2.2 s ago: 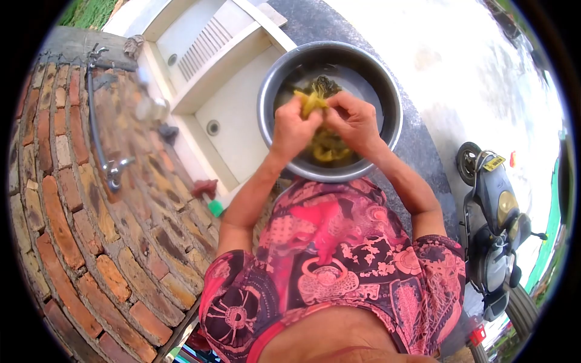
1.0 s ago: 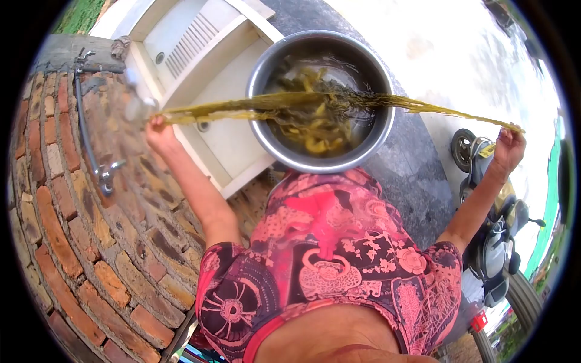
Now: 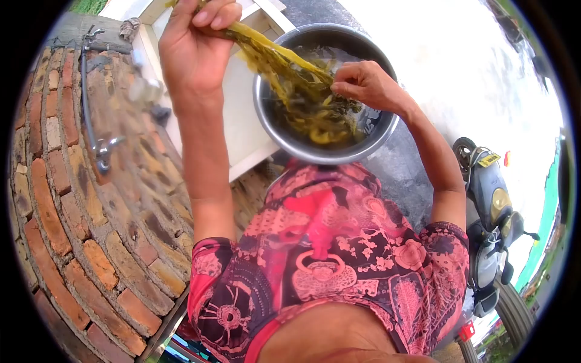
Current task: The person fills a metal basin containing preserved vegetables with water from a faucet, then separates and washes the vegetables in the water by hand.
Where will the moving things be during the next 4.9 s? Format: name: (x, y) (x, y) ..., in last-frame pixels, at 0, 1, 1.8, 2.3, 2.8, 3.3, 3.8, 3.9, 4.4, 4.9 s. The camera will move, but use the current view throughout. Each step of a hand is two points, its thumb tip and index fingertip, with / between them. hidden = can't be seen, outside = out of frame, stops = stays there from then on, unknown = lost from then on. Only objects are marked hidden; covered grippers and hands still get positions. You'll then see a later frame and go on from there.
bunch of yellow-green preserved vegetables: (277, 64) (325, 69) (315, 86) (304, 86) (318, 79) (326, 85) (316, 85) stops
left hand: outside (342, 80)/(332, 68) (296, 87)/(303, 92) (298, 78)/(305, 81) (325, 90)/(322, 81) (334, 110)/(334, 98) (329, 95)/(328, 87) stops
right hand: (336, 88)/(341, 87) (358, 48)/(354, 65) (363, 71)/(372, 66) (322, 71)/(322, 65) (350, 102)/(358, 82) (348, 86)/(344, 84) (343, 109)/(345, 109) (345, 105)/(348, 103) (342, 102)/(347, 97) (340, 102)/(345, 101)

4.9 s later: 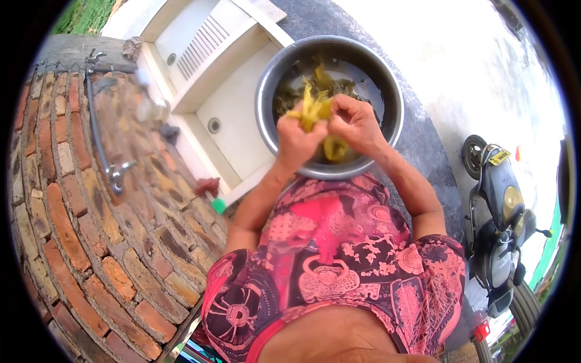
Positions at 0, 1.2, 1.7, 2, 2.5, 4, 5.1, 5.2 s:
bunch of yellow-green preserved vegetables: (311, 109) (288, 110) (294, 113) (299, 121) (257, 119) (284, 81) (293, 88) (299, 90)
left hand: (323, 119)/(322, 111) (302, 116)/(296, 108) (306, 122)/(306, 116) (291, 131)/(296, 126) (164, 129)/(167, 128) (273, 57)/(284, 56) (307, 93)/(304, 90) (313, 98)/(307, 94)
right hand: (334, 120)/(339, 118) (317, 118)/(317, 113) (315, 126)/(319, 121) (349, 90)/(349, 90) (496, 96)/(495, 91) (312, 103)/(317, 99) (319, 102)/(320, 107) (321, 102)/(321, 107)

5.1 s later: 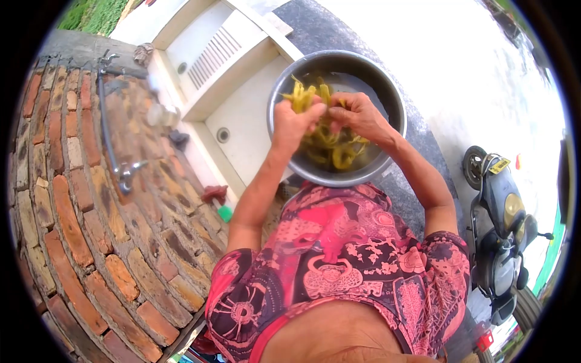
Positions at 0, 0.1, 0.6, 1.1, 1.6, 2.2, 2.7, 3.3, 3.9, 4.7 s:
bunch of yellow-green preserved vegetables: (307, 98) (312, 100) (320, 106) (308, 105) (285, 127) (301, 111) (306, 120) (302, 125) (307, 128) (289, 118)
left hand: (319, 102)/(317, 100) (325, 108)/(319, 105) (326, 111)/(323, 111) (291, 111)/(296, 102) (236, 119)/(239, 110) (307, 122)/(306, 105) (289, 114)/(296, 109) (284, 99)/(287, 94) (284, 102)/(291, 100) (258, 88)/(268, 92)
right hand: (330, 112)/(331, 116) (332, 111)/(332, 116) (337, 118)/(339, 118) (379, 85)/(375, 85) (458, 97)/(455, 92) (328, 117)/(327, 119) (341, 160)/(344, 156) (357, 173)/(355, 171) (361, 141)/(356, 132) (379, 92)/(371, 85)

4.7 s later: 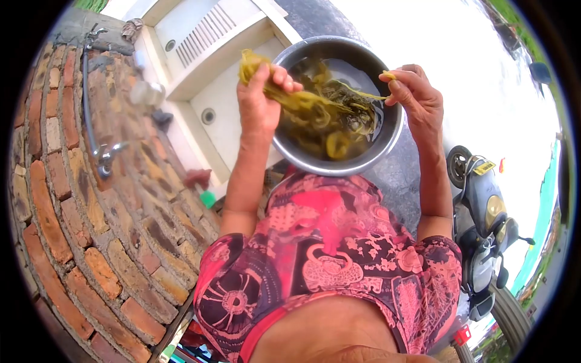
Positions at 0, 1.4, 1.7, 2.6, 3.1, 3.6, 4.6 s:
bunch of yellow-green preserved vegetables: (295, 100) (301, 108) (313, 95) (327, 97) (324, 96) (331, 103) (282, 111)
left hand: (262, 65)/(272, 69) (285, 61)/(291, 65) (318, 78)/(329, 83) (341, 109)/(338, 102) (341, 106)/(338, 107) (335, 116)/(336, 113) (242, 85)/(245, 80)
right hand: (394, 83)/(385, 75) (391, 57)/(386, 56) (363, 53)/(357, 50) (354, 100)/(353, 99) (349, 108)/(346, 109) (348, 120)/(349, 113) (418, 105)/(414, 99)

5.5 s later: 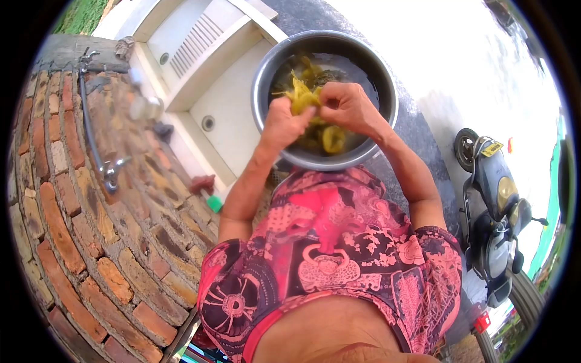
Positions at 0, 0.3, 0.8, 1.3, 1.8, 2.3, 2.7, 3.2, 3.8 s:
bunch of yellow-green preserved vegetables: (304, 98) (305, 98) (266, 106) (313, 84) (305, 89) (275, 97) (261, 105) (287, 97) (272, 102)
left hand: (315, 108)/(312, 109) (313, 108)/(314, 109) (201, 97)/(205, 90) (328, 96)/(327, 85) (321, 100)/(319, 95) (244, 86)/(247, 72) (196, 100)/(201, 92) (283, 83)/(287, 83) (264, 79)/(266, 82)
right hand: (324, 110)/(326, 104) (324, 103)/(329, 103) (417, 83)/(414, 84) (330, 87)/(329, 84) (329, 94)/(334, 97) (378, 83)/(381, 87) (418, 83)/(418, 86) (335, 85)/(341, 83) (358, 38)/(362, 46)

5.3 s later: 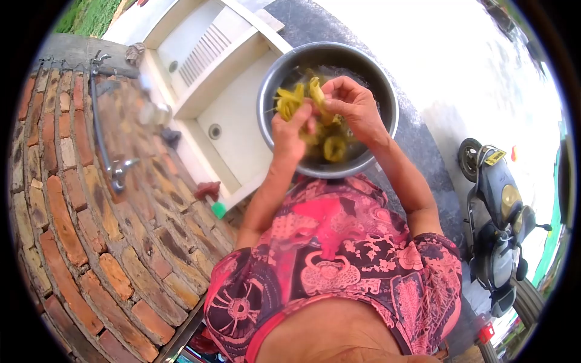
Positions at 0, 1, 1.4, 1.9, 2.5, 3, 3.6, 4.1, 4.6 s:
bunch of yellow-green preserved vegetables: (300, 100) (291, 116) (252, 121) (290, 105) (298, 103) (308, 105) (276, 120) (277, 114) (247, 112)
left hand: (311, 109)/(309, 102) (274, 113)/(280, 109) (220, 107)/(222, 100) (301, 117)/(300, 113) (307, 116)/(309, 114) (313, 123)/(319, 120) (237, 109)/(240, 102) (182, 125)/(182, 121) (167, 101)/(170, 92)
right hand: (326, 102)/(326, 91) (370, 85)/(368, 88) (441, 91)/(437, 78) (314, 114)/(325, 112) (313, 120)/(320, 115) (326, 123)/(334, 121) (419, 98)/(411, 89) (512, 119)/(509, 104) (443, 62)/(431, 49)

